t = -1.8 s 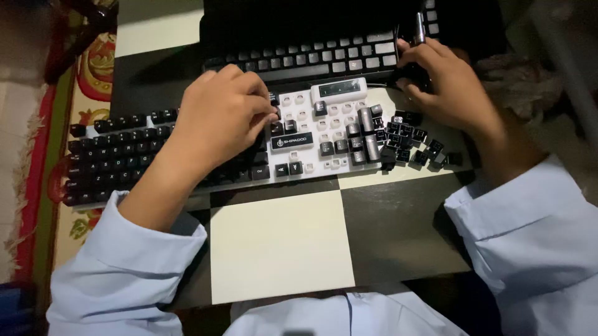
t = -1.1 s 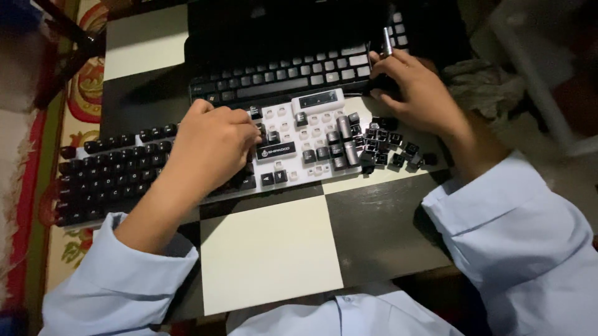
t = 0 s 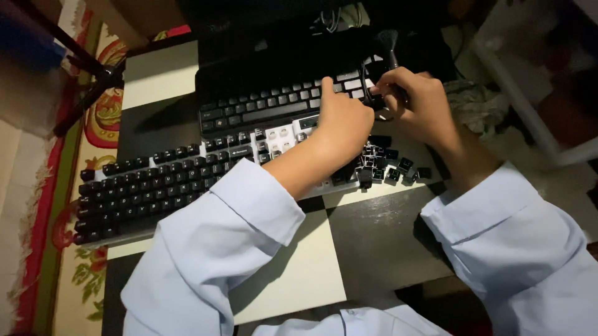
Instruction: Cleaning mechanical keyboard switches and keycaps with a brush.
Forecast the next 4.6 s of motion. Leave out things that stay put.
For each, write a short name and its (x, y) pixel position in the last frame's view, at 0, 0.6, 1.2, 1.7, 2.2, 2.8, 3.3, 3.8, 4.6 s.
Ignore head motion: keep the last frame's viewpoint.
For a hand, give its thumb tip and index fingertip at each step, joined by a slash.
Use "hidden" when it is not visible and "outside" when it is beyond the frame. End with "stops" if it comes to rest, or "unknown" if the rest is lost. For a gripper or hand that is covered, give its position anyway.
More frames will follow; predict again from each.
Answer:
black brush with silver ferrule: (393, 63) (341, 132) (334, 134) (330, 137) (328, 141) (357, 107) (414, 60) (472, 20) (458, 36)
black keycap: hidden (289, 128) (289, 135) (292, 134) (293, 136) (289, 134) (297, 133) (324, 126) (317, 122)
left hand: (353, 129)/(351, 129) (288, 139)/(293, 113) (296, 148)/(284, 94) (298, 143)/(290, 112) (299, 148)/(294, 128) (295, 144)/(292, 124) (296, 144)/(293, 126) (322, 137)/(321, 122) (321, 134)/(314, 118)
right hand: (385, 91)/(382, 82) (346, 141)/(339, 131) (343, 140)/(341, 128) (338, 145)/(336, 133) (335, 149)/(333, 142) (364, 110)/(362, 108) (427, 59)/(421, 57) (492, 27)/(496, 21) (474, 40)/(468, 32)

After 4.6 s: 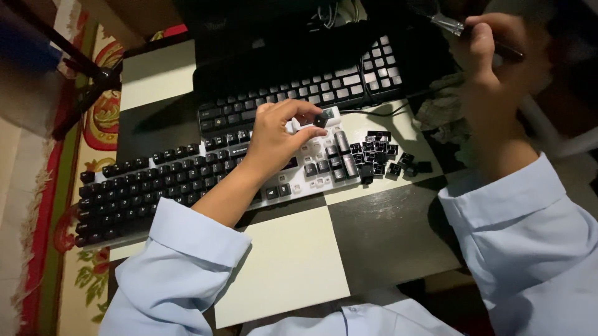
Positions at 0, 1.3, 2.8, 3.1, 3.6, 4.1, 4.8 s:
black brush with silver ferrule: (462, 31) (451, 37) (456, 38) (460, 41) (467, 39) (463, 42) (381, 117)
left hand: (324, 133)/(317, 116) (328, 137)/(323, 120) (315, 135)/(321, 130) (289, 107)/(306, 57) (424, 168)/(442, 159) (406, 150)/(430, 127) (312, 116)/(318, 116)
right hand: (479, 34)/(472, 27) (469, 30)/(461, 32) (476, 30)/(466, 28) (483, 39)/(471, 41) (486, 29)/(487, 30) (483, 29)/(477, 34) (384, 105)/(382, 118)

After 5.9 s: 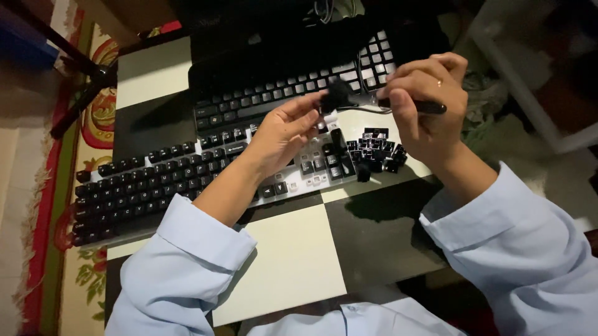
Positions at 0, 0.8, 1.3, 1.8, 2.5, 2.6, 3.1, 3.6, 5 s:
black brush with silver ferrule: (381, 103) (382, 100) (386, 109) (396, 88) (402, 86) (405, 85) (472, 29) hidden (477, 45)
black keycap: (322, 105) (328, 115) (328, 123) (332, 127) (327, 138) (328, 138) (321, 138) hidden (302, 145)
left hand: (313, 112)/(321, 91) (324, 128)/(318, 109) (324, 133)/(317, 115) (327, 136)/(326, 120) (324, 146)/(321, 139) (324, 146)/(321, 139) (321, 145)/(317, 138) (328, 145)/(317, 140) (298, 148)/(300, 141)
right hand: (392, 85)/(386, 101) (394, 85)/(386, 97) (395, 89)/(385, 103) (418, 70)/(408, 80) (420, 67)/(414, 84) (419, 64)/(413, 79) (509, 15)/(493, 27) (520, 17)/(508, 24) (527, 37)/(517, 41)

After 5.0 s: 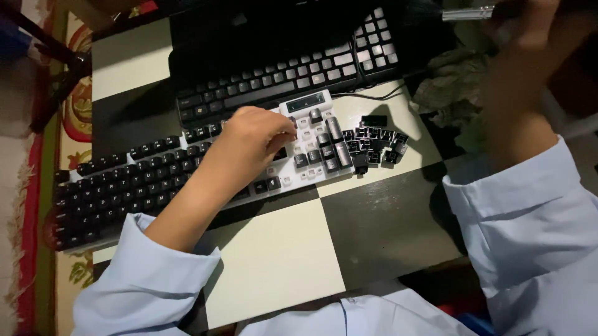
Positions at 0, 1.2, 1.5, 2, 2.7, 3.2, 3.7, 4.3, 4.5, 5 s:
black brush with silver ferrule: (481, 13) (474, 18) (474, 17) (460, 33) (362, 68) (352, 95) (342, 98) (311, 133) (331, 117) (352, 92)
left hand: (289, 137)/(289, 130) (295, 144)/(288, 142) (301, 149)/(294, 145) (408, 153)/(405, 151) (293, 115)/(282, 73) (297, 120)/(288, 72) (297, 121)/(292, 76) (290, 122)/(293, 84) (296, 119)/(295, 99) (298, 120)/(292, 82)
right hand: (538, 2)/(525, 7) (546, 25)/(544, 18) (524, 24)/(542, 8) (515, 7)/(493, 25) (407, 48)/(400, 53) (363, 90)/(363, 91) (356, 99)/(355, 94) (314, 156)/(319, 144) (331, 132)/(337, 123) (367, 86)/(363, 92)

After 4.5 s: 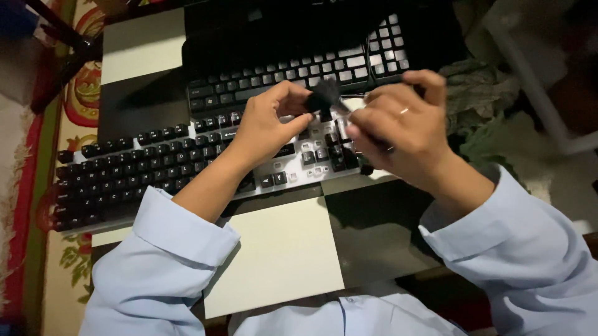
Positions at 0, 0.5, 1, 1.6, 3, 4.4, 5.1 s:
black brush with silver ferrule: (348, 116) (368, 94) (333, 134) (380, 83) (396, 76) (406, 69) (428, 55)
black keycap: (311, 105) (312, 105) (312, 117) (312, 133) (315, 145) (309, 143) (306, 146)
black keycap: (431, 139) (431, 139) (431, 139) (431, 139) (431, 139) (431, 139) (376, 123)
left hand: (309, 117)/(310, 97) (311, 117)/(310, 80) (312, 124)/(311, 83) (312, 142)/(314, 124) (299, 149)/(307, 145) (300, 154)/(304, 152) (438, 177)/(436, 173)
right hand: (346, 130)/(353, 122) (384, 89)/(379, 95) (337, 149)/(346, 145) (383, 83)/(389, 85) (405, 73)/(406, 77) (424, 67)/(418, 69) (447, 40)/(443, 49)

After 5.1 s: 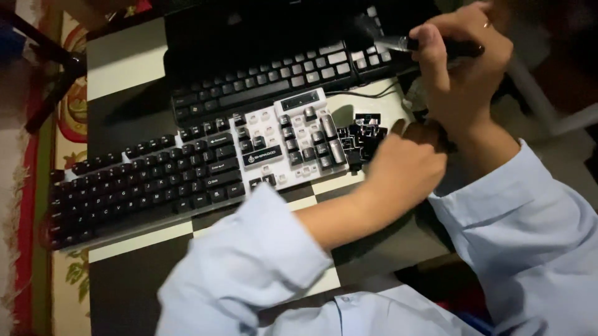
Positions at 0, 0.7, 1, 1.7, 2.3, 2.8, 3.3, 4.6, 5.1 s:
black brush with silver ferrule: (408, 44) (400, 65) (364, 88) (348, 97) (309, 133) (312, 147) (316, 132) (444, 8) (446, 2)
black keycap: (357, 119) (300, 105) (294, 103) (296, 105) (296, 104) (297, 103) hidden (269, 114) (272, 122)
left hand: (430, 167)/(428, 164) (297, 120)/(310, 106) (288, 108)/(295, 92) (290, 105)/(303, 94) (287, 105)/(296, 97) (286, 108)/(295, 92) (287, 108)/(293, 80) (273, 127)/(271, 107) (273, 132)/(272, 115)
right hand: (426, 28)/(423, 37) (423, 50)/(413, 58) (384, 71)/(379, 80) (364, 100)/(363, 92) (317, 157)/(312, 150) (317, 170)/(317, 162) (319, 159)/(318, 144) (462, 7)/(446, 9) (467, 6)/(447, 6)

